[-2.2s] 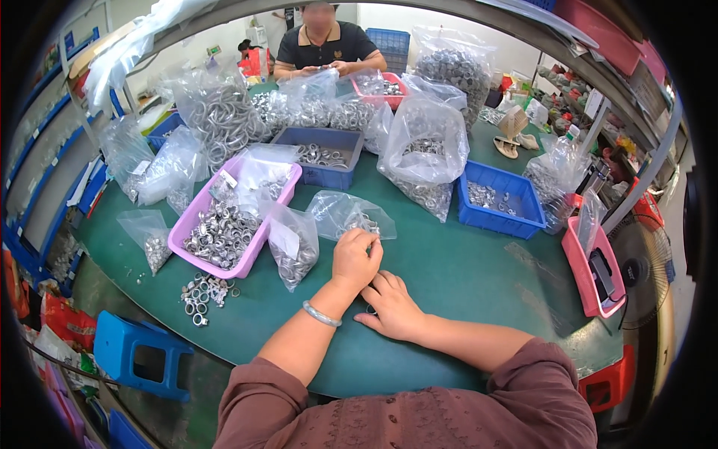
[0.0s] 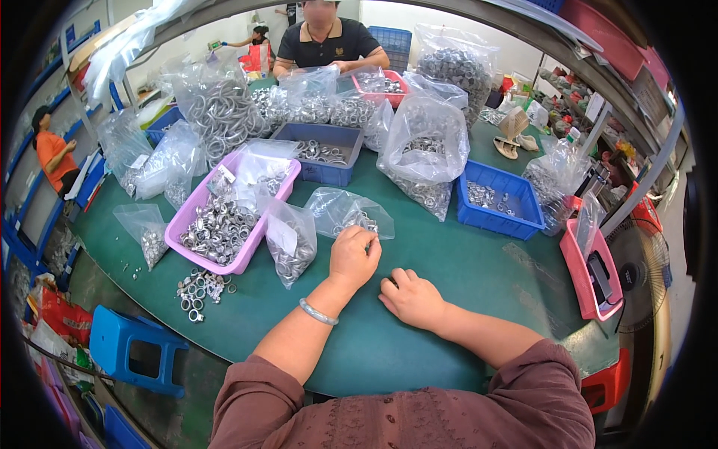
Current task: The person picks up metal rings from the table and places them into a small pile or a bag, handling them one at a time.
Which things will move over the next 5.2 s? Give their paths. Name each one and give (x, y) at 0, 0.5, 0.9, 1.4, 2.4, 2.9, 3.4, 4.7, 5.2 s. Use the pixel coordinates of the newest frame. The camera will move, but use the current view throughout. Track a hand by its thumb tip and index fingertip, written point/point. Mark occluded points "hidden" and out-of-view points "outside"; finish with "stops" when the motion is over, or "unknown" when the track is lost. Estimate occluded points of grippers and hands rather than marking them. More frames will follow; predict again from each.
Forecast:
small clear plastic bag: (349, 213) (350, 213) (346, 210) (340, 212) (340, 176) (340, 176) (371, 231) (426, 261) (409, 217)
handful of metal rings: hidden (408, 267) (380, 228) hidden hidden hidden hidden hidden hidden
bunch of metal rings: (356, 221) (356, 221) (356, 221) (353, 218) (337, 203) (341, 200) (369, 235) (431, 265) (441, 274)
left hand: (375, 239)/(375, 237) (376, 239)/(376, 237) (378, 242)/(379, 238) (368, 235)/(368, 232) (343, 187)/(339, 170) (348, 201)/(337, 178) (404, 273)/(408, 268) (413, 229)/(414, 237) (405, 175)/(397, 185)
right hand: (384, 298)/(388, 288) (399, 270)/(397, 261) (370, 215)/(369, 214) (375, 218)/(357, 200) (364, 163)/(363, 159) (391, 200)/(380, 186) (388, 246)/(401, 238) (457, 275)/(455, 277) (470, 278)/(471, 267)

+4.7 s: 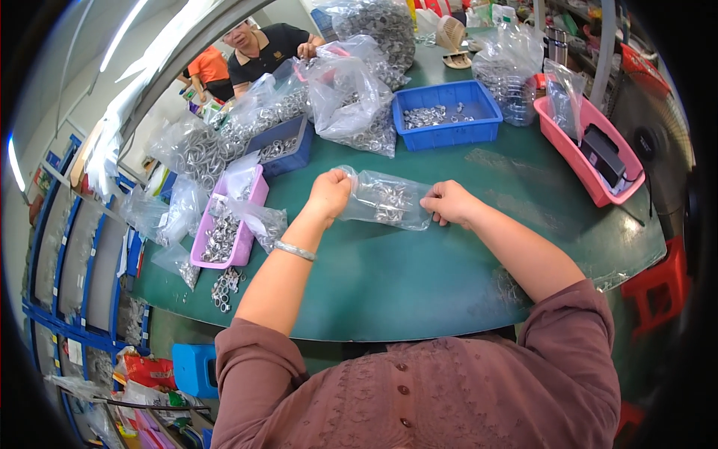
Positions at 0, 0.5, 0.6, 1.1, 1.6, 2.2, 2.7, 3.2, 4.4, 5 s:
small clear plastic bag: (386, 200) (341, 170) (314, 164) (323, 186) stops
bunch of metal rings: (388, 202) (403, 207) (403, 207) (404, 210) (412, 209) (414, 208) (406, 201) stops
left hand: (355, 178)/(359, 184) (308, 141)/(309, 152) (274, 153)/(278, 162) (309, 222)/(293, 218) (388, 248)/(385, 240) (410, 248)/(412, 235) (416, 261)/(411, 249) (395, 244)/(387, 235) (381, 235)/(376, 229) (371, 229)/(367, 224)
right hand: (420, 202)/(425, 205) (437, 200)/(439, 189) (426, 210)/(417, 185) (434, 233)/(421, 211) (460, 234)/(451, 226) (488, 232)/(476, 215) (491, 245)/(483, 232) (468, 220)/(465, 210) (456, 235)/(455, 227) (447, 245)/(445, 233)

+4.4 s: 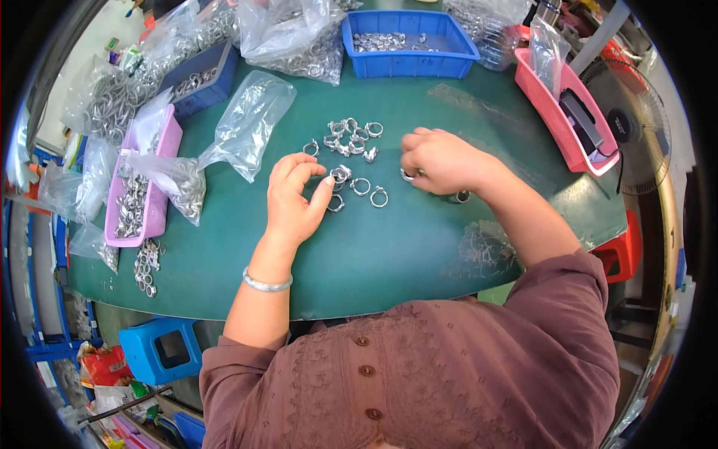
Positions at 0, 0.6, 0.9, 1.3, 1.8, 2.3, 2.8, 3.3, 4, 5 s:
bunch of metal rings: (351, 139) (351, 139) (351, 139) (351, 139) (351, 139) (351, 139) (349, 139) (343, 140) (345, 141) (389, 149)
silver metal ring: (379, 198) (379, 198) (361, 189) (394, 211) stops
silver metal ring: (335, 203) (335, 203) (341, 206) (372, 218) stops
silver metal ring: hidden (336, 184) (336, 184) (336, 184) (338, 182) (339, 182) (322, 175) stops
left hand: (327, 183)/(320, 175) (313, 176)/(308, 169) (332, 208)/(328, 203) (342, 196)/(330, 185) (337, 193)/(328, 177) (342, 192)/(334, 175) (324, 185)/(318, 165) stops
right hand: (417, 183)/(416, 174) (408, 195)/(405, 180) (377, 201)/(363, 183) (364, 185)/(349, 170) (356, 181)/(345, 166) (365, 183)/(352, 166) (376, 145)/(364, 133) (377, 157)/(371, 126) (368, 154)/(358, 135) (389, 142)/(374, 139)

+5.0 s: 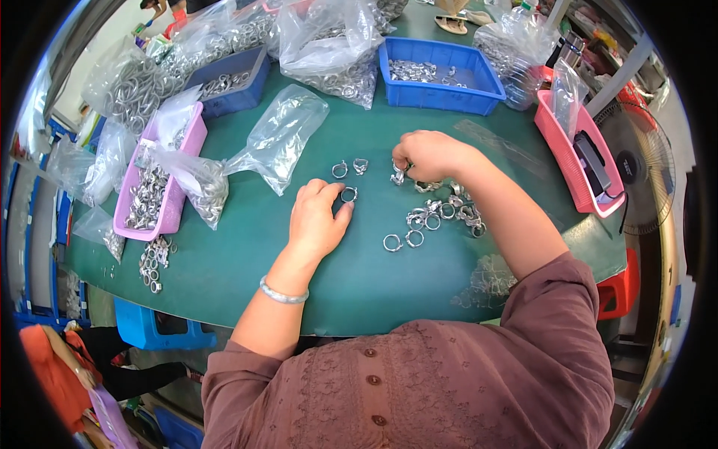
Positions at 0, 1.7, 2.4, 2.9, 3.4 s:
bunch of metal rings: (413, 176) (417, 194) (409, 192) stops
left hand: (347, 205)/(341, 188) (409, 229)/(407, 164) (391, 227)/(386, 167) (407, 220)/(401, 166) (415, 224)/(410, 173)
right hand: (414, 169)/(399, 165) (440, 208)/(443, 166) (582, 185)/(579, 179) (558, 162)/(554, 162) (568, 165)/(565, 163)

